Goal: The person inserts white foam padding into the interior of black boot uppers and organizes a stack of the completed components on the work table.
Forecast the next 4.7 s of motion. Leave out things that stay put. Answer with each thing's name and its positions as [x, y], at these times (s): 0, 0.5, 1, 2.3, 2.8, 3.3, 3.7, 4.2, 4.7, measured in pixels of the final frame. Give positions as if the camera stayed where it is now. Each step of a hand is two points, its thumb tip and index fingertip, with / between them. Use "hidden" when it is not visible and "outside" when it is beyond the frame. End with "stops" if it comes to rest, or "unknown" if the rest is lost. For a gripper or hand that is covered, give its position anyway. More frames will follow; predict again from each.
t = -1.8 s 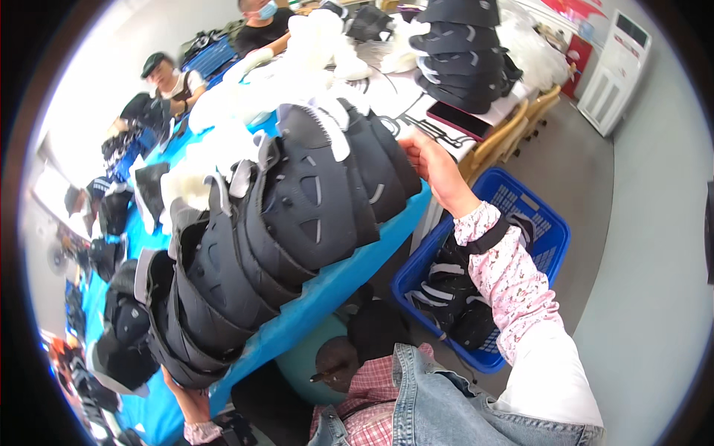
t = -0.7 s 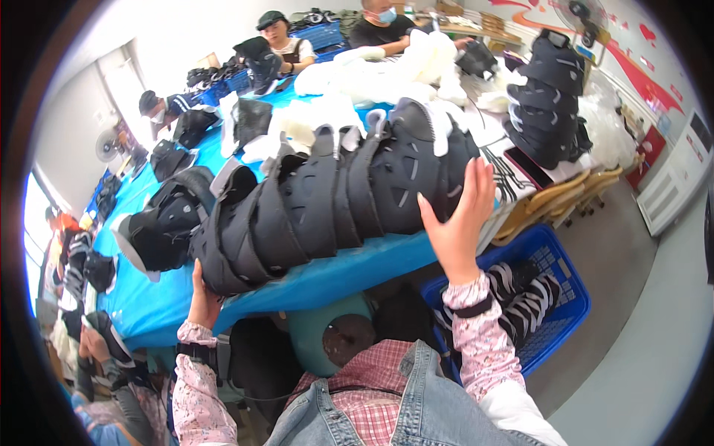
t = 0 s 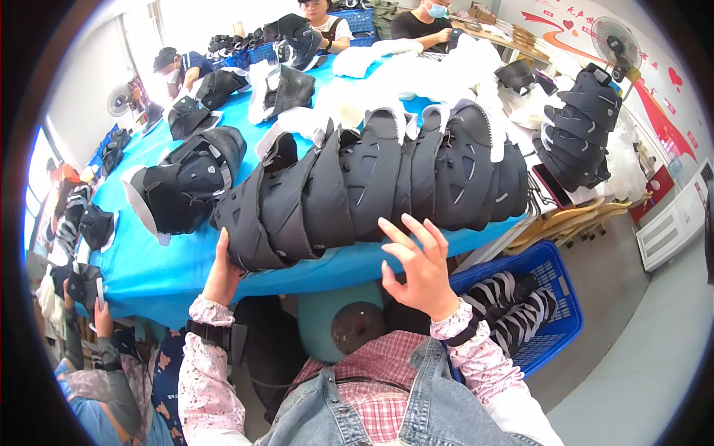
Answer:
stack of nested black boot uppers: [368, 190] [369, 188] [373, 187] [544, 296] [535, 332] [511, 295] stops
left hand: [222, 230]/[242, 227] [225, 229]/[247, 226] [228, 228]/[253, 222] [295, 300]/[342, 291] [430, 358]/[434, 345] [447, 356]/[452, 357] [374, 307]/[387, 307] [236, 287]/[247, 276] [163, 219]/[154, 212]
right hand: [392, 260]/[393, 244] [360, 276]/[356, 258] [305, 276]/[295, 256] [640, 308]/[631, 300] [615, 338]/[608, 339] [486, 352]/[488, 347] [464, 356]/[462, 352] [411, 308]/[407, 303] [299, 265]/[293, 257]

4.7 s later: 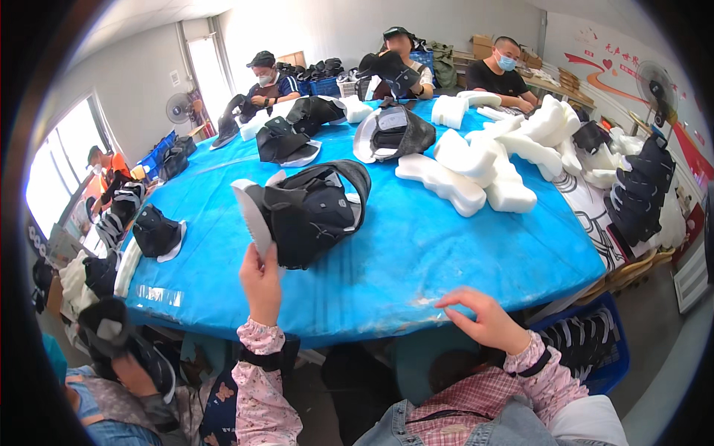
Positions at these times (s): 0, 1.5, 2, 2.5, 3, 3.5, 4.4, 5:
black boot upper with grey lining: [292, 221] [161, 320] [174, 333] [357, 295] [478, 239] [428, 261] [442, 264] [441, 263]
black boot upper with grey lining: [340, 192] [395, 159] [343, 219] [377, 204] stops
white contoured foam pad: hidden hidden hidden hidden hidden hidden [502, 154] [517, 135]
left hand: [277, 248]/[261, 237] [134, 370]/[136, 351] [168, 383]/[168, 358] [257, 311]/[255, 281] [475, 327]/[418, 229] [400, 292]/[351, 233] [406, 292]/[373, 256] [397, 287]/[374, 255]
right hand: [450, 315]/[443, 307] [389, 123]/[398, 119] [328, 230]/[322, 198] [444, 375]/[443, 224] [492, 354]/[532, 265] [494, 267]/[493, 241] [480, 181]/[483, 165] [535, 165]/[529, 160]

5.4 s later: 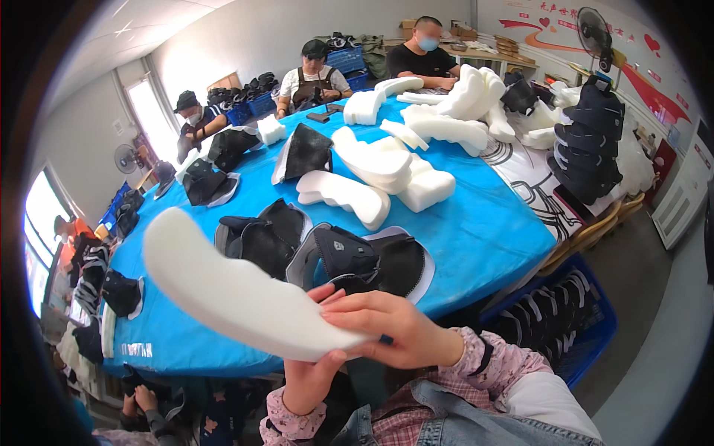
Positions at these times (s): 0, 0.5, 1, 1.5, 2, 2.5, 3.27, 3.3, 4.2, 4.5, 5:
black boot upper with grey lining: [363, 265] [363, 265] [363, 265] [363, 265] [363, 265] [363, 265] [363, 265] [363, 265] [363, 265] [363, 265] [346, 285]
white contoured foam pad: [251, 299] [282, 297] [231, 311] [258, 295] [259, 293] [283, 305] [294, 369] [294, 370] [299, 373] [327, 384] [298, 222]
white contoured foam pad: [389, 158] [355, 222] [369, 138] [352, 196] [360, 161] [371, 152] stops
left hand: [339, 356]/[307, 287] [295, 364]/[302, 329] [255, 390]/[271, 352] [282, 378]/[282, 348] [287, 377]/[290, 347] [311, 381]/[214, 333] [304, 397]/[260, 365] [304, 397]/[260, 364] [297, 399]/[267, 366] [328, 398]/[299, 362] [340, 302]/[282, 256]
right hand: [351, 350]/[331, 318] [427, 215]/[411, 223] [405, 148]/[387, 156] [367, 220]/[365, 207] [398, 200]/[388, 180] [346, 355]/[318, 314] [335, 371]/[335, 343] [336, 371]/[335, 343] [337, 380]/[341, 344] [349, 406]/[315, 349] [286, 213]/[287, 220]

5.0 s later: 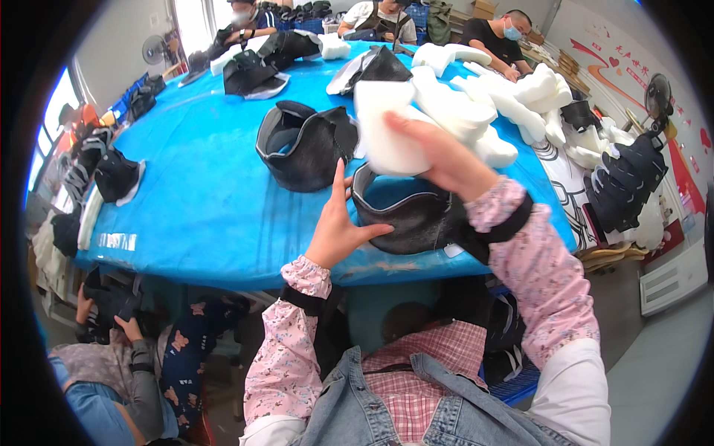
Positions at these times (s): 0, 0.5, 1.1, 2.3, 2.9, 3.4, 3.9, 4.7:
black boot upper with grey lining: [407, 212] [413, 208] [420, 211] stops
white contoured foam pad: [390, 128] [395, 180] [407, 186] [410, 185] [409, 184] [407, 186] [390, 186] [401, 189]
left hand: [388, 229]/[340, 162] [394, 225]/[339, 176] [361, 200]/[363, 188] [397, 226]/[364, 193] [395, 230]/[367, 195] [370, 227]/[370, 193] [342, 179]/[339, 168] [385, 179]/[386, 173]
right hand: [389, 113]/[373, 124] [416, 183]/[400, 165] [423, 191]/[411, 173] [427, 182]/[410, 171] [420, 188]/[406, 173] [417, 189]/[404, 181] [408, 200]/[393, 177] [432, 184]/[438, 177]

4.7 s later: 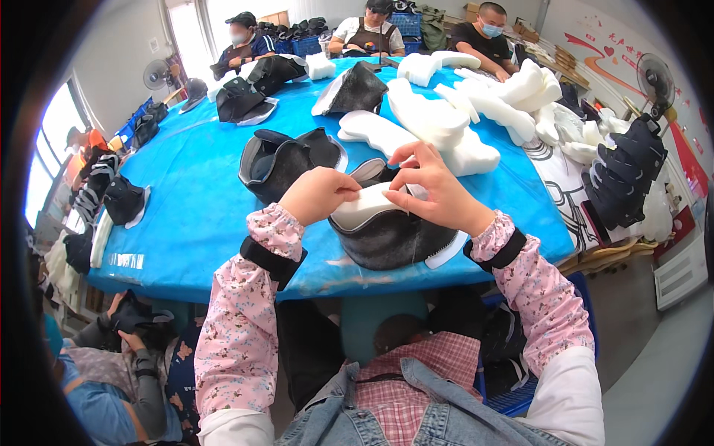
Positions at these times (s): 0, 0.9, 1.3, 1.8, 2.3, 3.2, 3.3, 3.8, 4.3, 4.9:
white contoured foam pad: [366, 205] [365, 206] [365, 203] [364, 202] [359, 205] [358, 195] [358, 196] [354, 196] [354, 198] [349, 201]
left hand: [353, 197]/[356, 191] [350, 198]/[342, 187] [347, 200]/[339, 193] [343, 197]/[336, 193] [340, 193]/[330, 172] [346, 215]/[341, 209] [346, 217]/[340, 211] [341, 225]/[340, 215] [339, 226]/[347, 209] [343, 241]/[340, 215]
right hand: [392, 198]/[399, 191] [383, 188]/[385, 184] [379, 185]/[381, 183] [373, 179]/[369, 167] [372, 182]/[375, 178] [390, 198]/[383, 186] [388, 201]/[382, 192] [390, 208]/[382, 200] [388, 221]/[383, 212] [379, 221]/[379, 192]

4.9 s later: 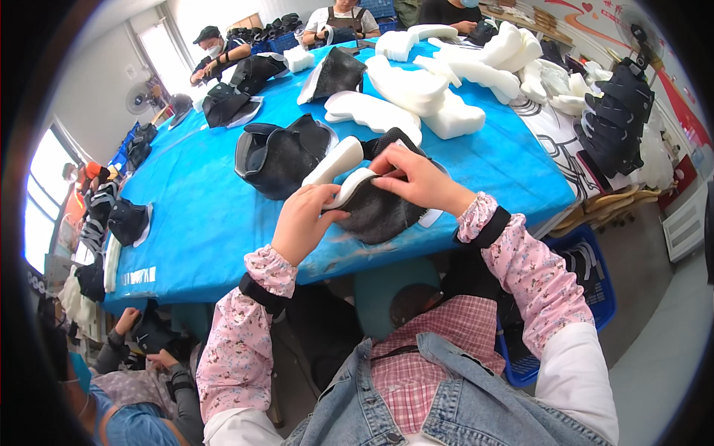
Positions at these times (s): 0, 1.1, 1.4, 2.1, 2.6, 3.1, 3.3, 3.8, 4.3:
black boot upper with grey lining: [382, 201] [400, 190] [400, 195] [393, 199] [399, 201] [419, 197] [425, 204] [424, 203] [418, 193]
white contoured foam pad: [344, 176] [392, 234] [393, 222] [393, 219] [401, 198] [417, 186] [426, 204] [423, 217] [408, 197]
left hand: [344, 216]/[338, 192] [357, 232]/[354, 227] [355, 227]/[390, 186] [359, 217]/[366, 207] [372, 238]/[392, 188] [383, 219]/[414, 179] [396, 230]/[416, 198] [397, 242]/[404, 218] [370, 243]/[375, 196]
right hand: [376, 191]/[371, 164] [407, 260]/[419, 233] [407, 250]/[416, 217] [418, 246]/[416, 211] [432, 207]/[409, 179] [442, 205]/[437, 183] [448, 218]/[435, 181] [442, 229]/[430, 202] [397, 241]/[413, 222]

